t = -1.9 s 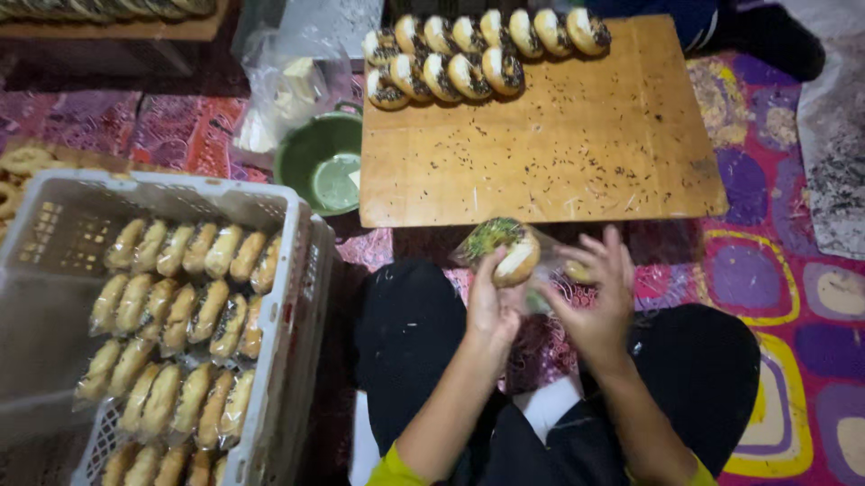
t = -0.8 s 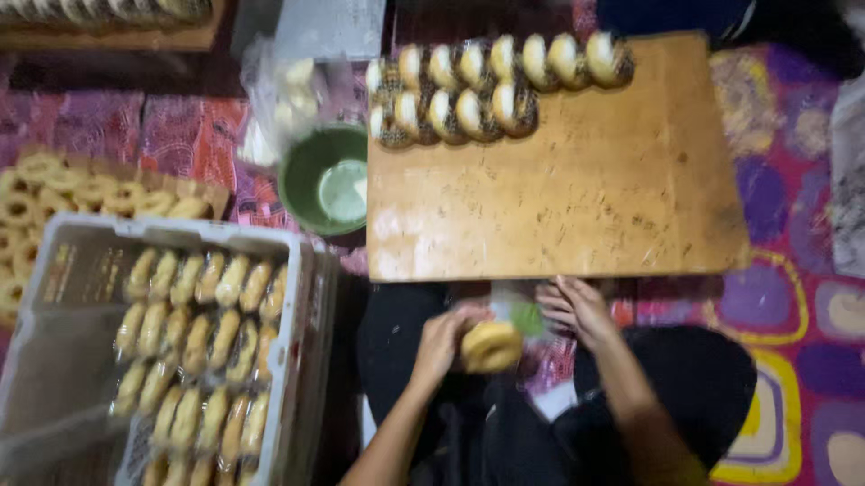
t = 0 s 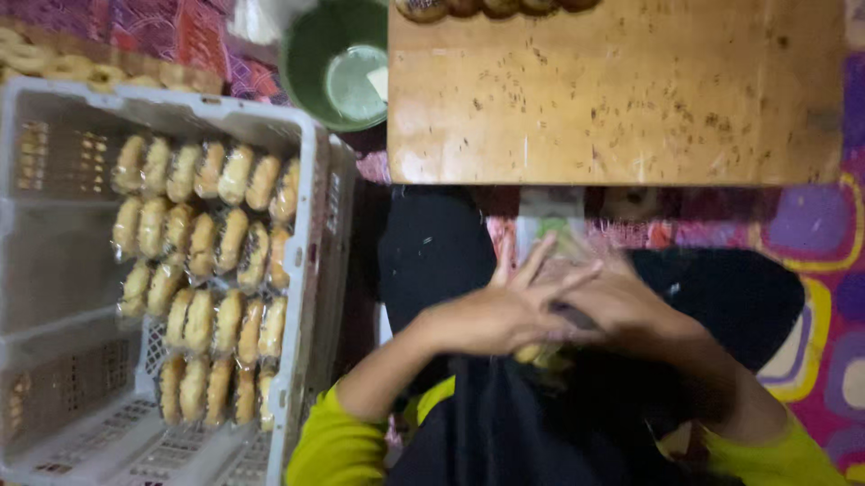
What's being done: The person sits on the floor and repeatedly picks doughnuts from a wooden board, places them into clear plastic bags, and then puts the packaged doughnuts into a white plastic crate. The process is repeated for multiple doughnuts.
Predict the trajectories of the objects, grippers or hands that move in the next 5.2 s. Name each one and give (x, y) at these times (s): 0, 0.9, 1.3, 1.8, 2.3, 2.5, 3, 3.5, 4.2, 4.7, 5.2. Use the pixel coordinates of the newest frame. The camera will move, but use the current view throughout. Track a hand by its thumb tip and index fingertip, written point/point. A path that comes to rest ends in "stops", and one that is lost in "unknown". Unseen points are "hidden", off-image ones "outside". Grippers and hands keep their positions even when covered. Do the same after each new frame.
chocolate sprinkle doughnut: (541, 351) (484, 264) (632, 209) (623, 200) stops
chocolate sprinkle doughnut: outside outside outside outside outside outside (593, 90) (473, 159) (489, 313) (450, 316) (496, 241)
clear plastic bag with green logo: (543, 362) (482, 264) (632, 209) (623, 200) stops
clear plastic bag with green logo: (551, 227) (551, 227) (551, 227) (546, 199) (409, 201) (412, 197) (467, 163) (477, 158) (498, 308) (468, 325) (492, 244)
left hand: (541, 329)/(554, 326) (464, 280)/(460, 262) (523, 222)/(508, 192) (510, 215)/(490, 188) (377, 161)/(400, 154) (384, 156)/(413, 142) (431, 143)/(459, 129) (473, 168)/(463, 156) (487, 291)/(499, 279) (413, 271)/(430, 263) (483, 270)/(481, 262)
right hand: (576, 333)/(566, 274) (514, 256)/(516, 237) (574, 188)/(585, 171) (537, 224)/(536, 195) outside outside (572, 133)/(686, 45) (501, 205)/(582, 119) (564, 251)/(568, 228) (477, 264)/(466, 257) (532, 246)/(533, 232)

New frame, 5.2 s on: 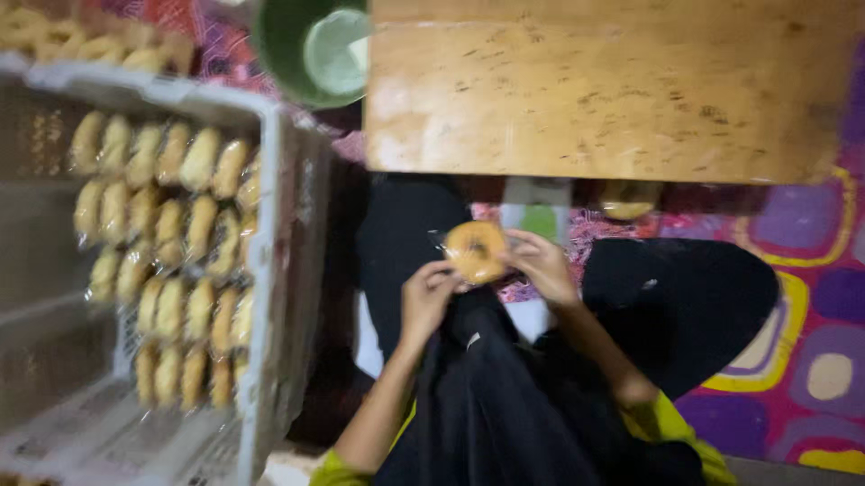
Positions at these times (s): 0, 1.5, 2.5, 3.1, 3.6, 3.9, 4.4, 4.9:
chocolate sprinkle doughnut: (477, 252) (66, 385) (69, 393) stops
bagged sprinkle doughnut: hidden hidden hidden (535, 240) (202, 196) (220, 188) stops
clear plastic bag with green logo: (473, 252) (67, 383) (69, 393) stops
clear plastic bag with green logo: (537, 219) (537, 219) (537, 219) (537, 219) (537, 219) (537, 219) (522, 247) (365, 225)
left hand: (462, 280)/(461, 271) (120, 292)/(72, 269) (77, 344)/(14, 332) (451, 270)/(445, 247) (180, 205)/(143, 168) (343, 268)/(333, 248) (500, 257)/(491, 220) (336, 210)/(363, 198)
right hand: (514, 258)/(515, 243) (582, 242)/(578, 231) (596, 294)/(591, 282) (525, 245)/(543, 228) (639, 224)/(632, 224) (621, 245)/(619, 237) (509, 232)/(515, 219) (581, 14)/(605, 6)

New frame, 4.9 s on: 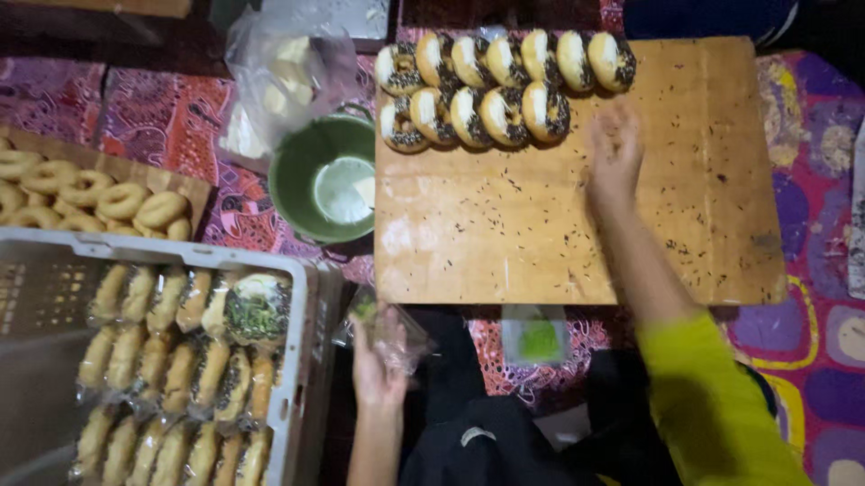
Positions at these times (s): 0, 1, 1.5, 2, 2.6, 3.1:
chocolate sprinkle doughnut: (611, 62) (585, 320) (518, 326) (546, 485) outside (419, 389)
clear plastic bag with green logo: (385, 331) (474, 272) (507, 294) (537, 411) (535, 452) (427, 364)
left hand: (361, 320)/(386, 307) (445, 264)/(475, 252) (514, 306)/(510, 295) (530, 402)/(548, 393) outside/(537, 459) (410, 409)/(405, 403)
right hand: (578, 156)/(595, 147) (564, 318)/(673, 249) (544, 371)/(599, 318) (568, 430)/(556, 403) (526, 481)/(515, 441) (465, 374)/(466, 373)

